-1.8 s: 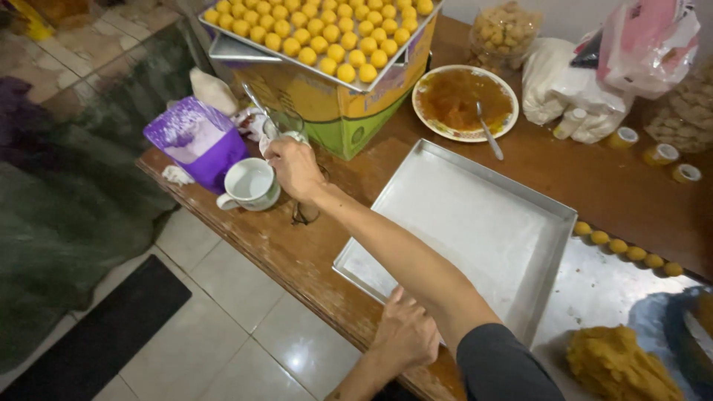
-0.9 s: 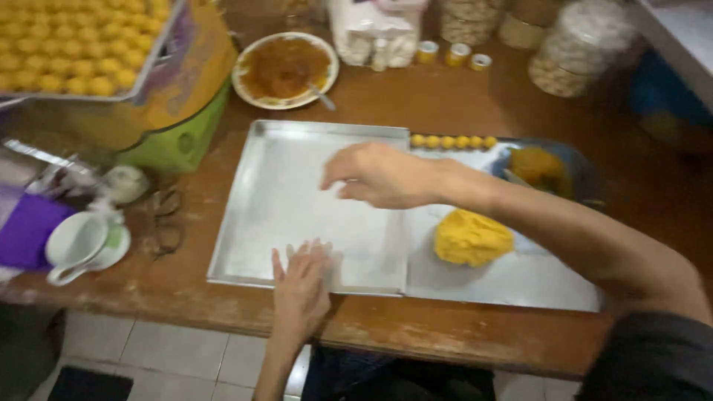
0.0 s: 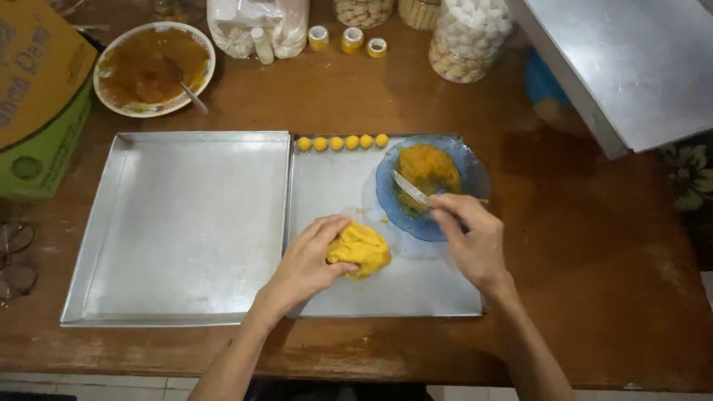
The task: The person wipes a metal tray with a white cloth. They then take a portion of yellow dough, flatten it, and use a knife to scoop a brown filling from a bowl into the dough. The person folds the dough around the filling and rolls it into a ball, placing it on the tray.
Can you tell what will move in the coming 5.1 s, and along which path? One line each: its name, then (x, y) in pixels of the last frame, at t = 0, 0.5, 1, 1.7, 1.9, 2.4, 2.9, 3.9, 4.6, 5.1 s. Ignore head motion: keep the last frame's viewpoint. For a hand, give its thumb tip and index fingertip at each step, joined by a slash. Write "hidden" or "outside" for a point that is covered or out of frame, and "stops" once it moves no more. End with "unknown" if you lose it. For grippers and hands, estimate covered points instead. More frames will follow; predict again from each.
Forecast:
deep metal tray: (187, 225) (187, 225) (187, 225) (187, 225) (187, 225) (180, 229) (165, 223) (138, 222) stops
shallow metal baking sheet: (384, 224) (384, 224) (384, 224) (384, 224) (384, 224) (384, 224) (384, 224) (341, 224) (336, 230) (336, 230)
large lump of yellow dough: (359, 250) (365, 249) (368, 246) (366, 246) (366, 247) (356, 249) (356, 249) (356, 249) (313, 254) (311, 257)
blue glass bowl of filling: (433, 185) (433, 185) (429, 186) (422, 187) (421, 186) (444, 193) (442, 193) (424, 198) (472, 209) (468, 210)
left hand: (356, 272)/(349, 222) (355, 268)/(349, 223) (352, 265)/(347, 224) (354, 265)/(347, 223) (356, 264)/(349, 222) (299, 235)/(316, 213) (291, 234)/(293, 209) (252, 240)/(268, 217) (304, 263)/(305, 229) (305, 262)/(306, 234)
right hand: (434, 212)/(431, 200) (492, 168)/(499, 163) (481, 186)/(479, 180) (478, 185)/(474, 182) (471, 187)/(470, 180) (498, 188)/(500, 180) (494, 186)/(496, 177) (479, 187)/(483, 178) (522, 200)/(523, 193) (519, 202)/(522, 193)

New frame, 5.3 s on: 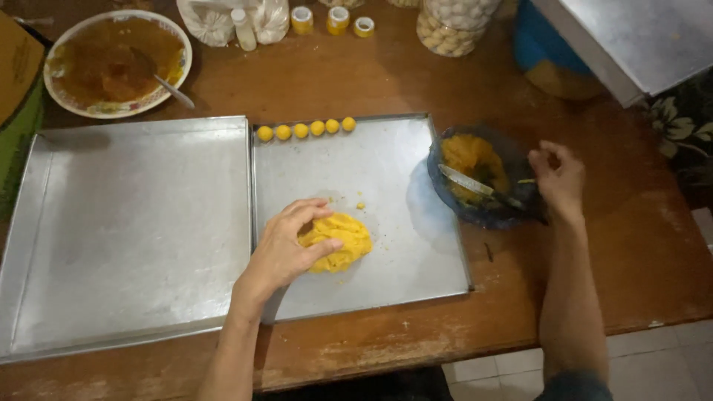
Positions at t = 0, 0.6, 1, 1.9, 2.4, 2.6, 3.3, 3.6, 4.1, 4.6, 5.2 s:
large lump of yellow dough: (336, 242) (340, 234) (335, 236) (327, 251) (335, 249) (341, 248) (312, 257) stops
left hand: (341, 243)/(335, 214) (343, 237)/(338, 211) (338, 240)/(332, 213) (333, 237)/(328, 223) (347, 244)/(340, 220) (347, 246)/(343, 229) (344, 218)/(347, 210) (353, 227)/(354, 205) (357, 234)/(354, 191) (343, 223)/(356, 191) (349, 227)/(359, 203)
right hand: (535, 151)/(540, 144) (565, 96)/(573, 102) (596, 73)/(575, 86) (345, 252)/(339, 220) (363, 237)/(352, 220) (365, 228)/(356, 205) (351, 228)/(351, 201) (345, 234)/(340, 214) (347, 223)/(343, 207) (347, 228)/(352, 213) (345, 244)/(343, 211)

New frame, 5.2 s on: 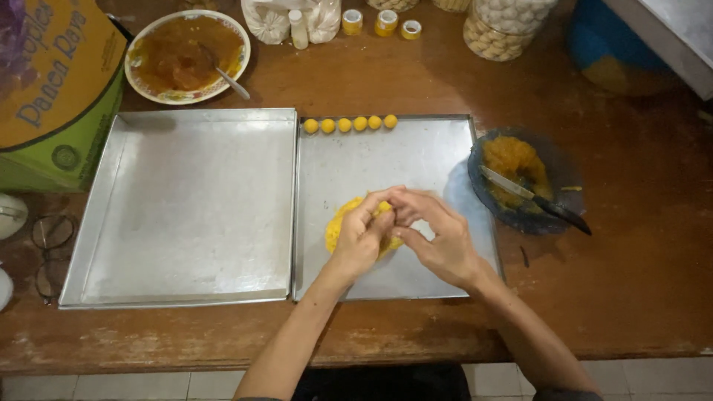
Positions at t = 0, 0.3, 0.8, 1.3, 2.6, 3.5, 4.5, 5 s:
small piece of yellow dough: (384, 207) (393, 206) (393, 210) (371, 201) (387, 210) (393, 219) (412, 217) (425, 206)
left hand: (393, 211)/(405, 189) (391, 212)/(403, 175) (398, 226)/(398, 179) (376, 199)/(384, 185) (389, 215)/(400, 180) (387, 220)/(405, 197) (405, 226)/(415, 193) (411, 220)/(431, 188)
right hand: (389, 226)/(391, 194) (398, 215)/(394, 195) (406, 213)/(400, 207) (415, 209)/(418, 194) (393, 207)/(390, 205) (400, 225)/(400, 212) (416, 213)/(416, 210) (423, 214)/(419, 202)

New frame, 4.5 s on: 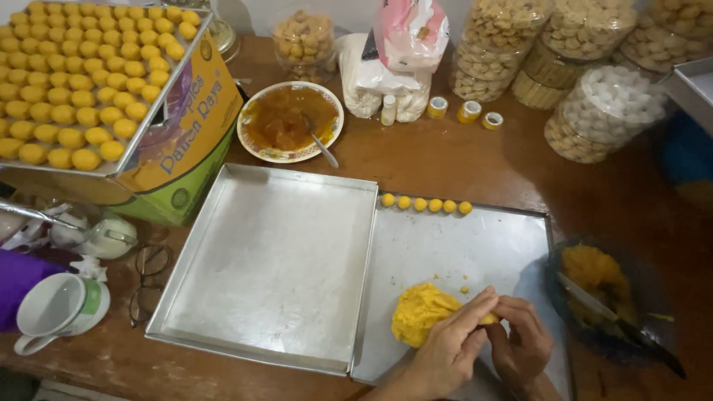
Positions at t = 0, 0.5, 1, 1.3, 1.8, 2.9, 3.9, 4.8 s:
small piece of yellow dough: (488, 319) (505, 311) (523, 303) (507, 291) (507, 297) (502, 305) (499, 314) (504, 325)
left hand: (485, 331)/(497, 296) (490, 325)/(516, 298) (526, 299)/(541, 286) (511, 289)/(525, 275) (504, 301)/(520, 281) (503, 323)/(518, 286) (481, 299)/(500, 280) (504, 321)/(509, 286)
right hand: (489, 312)/(491, 309) (502, 319)/(499, 307) (519, 310)/(525, 296) (507, 296)/(505, 290) (511, 304)/(512, 292) (506, 306)/(511, 298) (498, 318)/(499, 301) (512, 325)/(510, 321)

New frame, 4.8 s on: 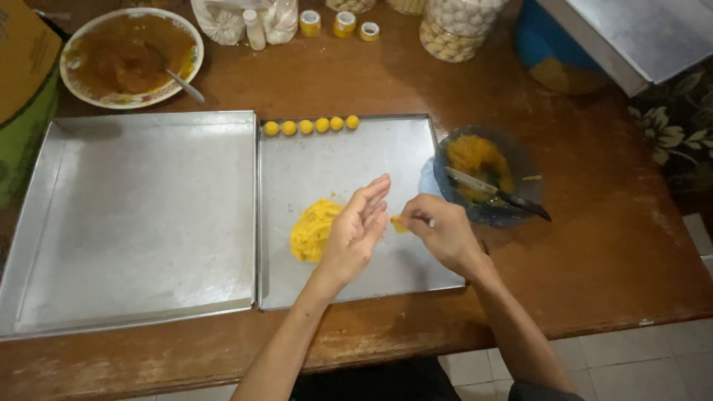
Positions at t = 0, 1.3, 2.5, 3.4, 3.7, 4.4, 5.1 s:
black-handled knife: (498, 193) (539, 218) (541, 212) (509, 224) (494, 222) (425, 199) (471, 182)
small piece of yellow dough: (399, 224) (399, 229) (401, 229) (400, 239) (393, 229) (376, 195) (373, 194)
left hand: (387, 214)/(389, 181) (400, 225)/(409, 211) (405, 225)/(414, 212) (406, 234)/(412, 222) (398, 222)/(403, 209) (355, 189)/(378, 174) (361, 193)/(377, 178)
right hand: (406, 222)/(402, 219) (525, 232)/(512, 215) (510, 237)/(506, 210) (509, 227)/(497, 221) (495, 227)/(483, 217) (437, 201)/(428, 201) (482, 195)/(471, 182)

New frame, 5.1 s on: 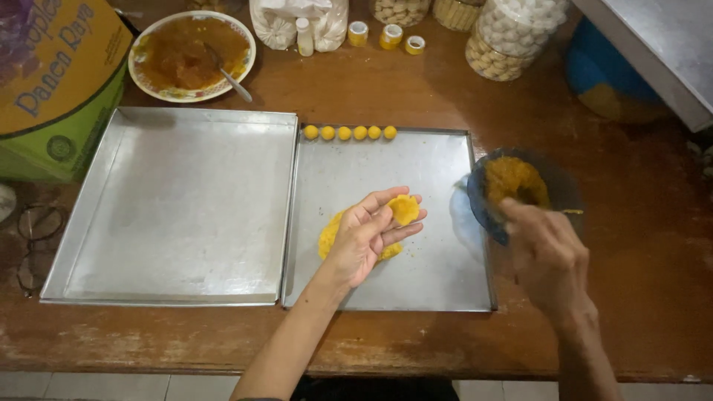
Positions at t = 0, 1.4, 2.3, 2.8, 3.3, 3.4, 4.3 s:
black-handled knife: (507, 207) (529, 225) stops
small piece of yellow dough: (403, 209) (420, 222) (423, 230) (425, 234) (413, 230) (408, 223) (401, 229)
left hand: (392, 207)/(408, 193) (411, 222)/(419, 203) (417, 224)/(426, 211) (419, 229)/(427, 218) (414, 233)/(420, 217) (407, 228)/(413, 210) (397, 230)/(400, 213)
right hand: (516, 222)/(506, 207) (427, 231)/(429, 213) (427, 234)/(433, 215) (430, 236)/(432, 226) (428, 231)/(438, 206) (431, 225)/(443, 198) (401, 245)/(407, 211)

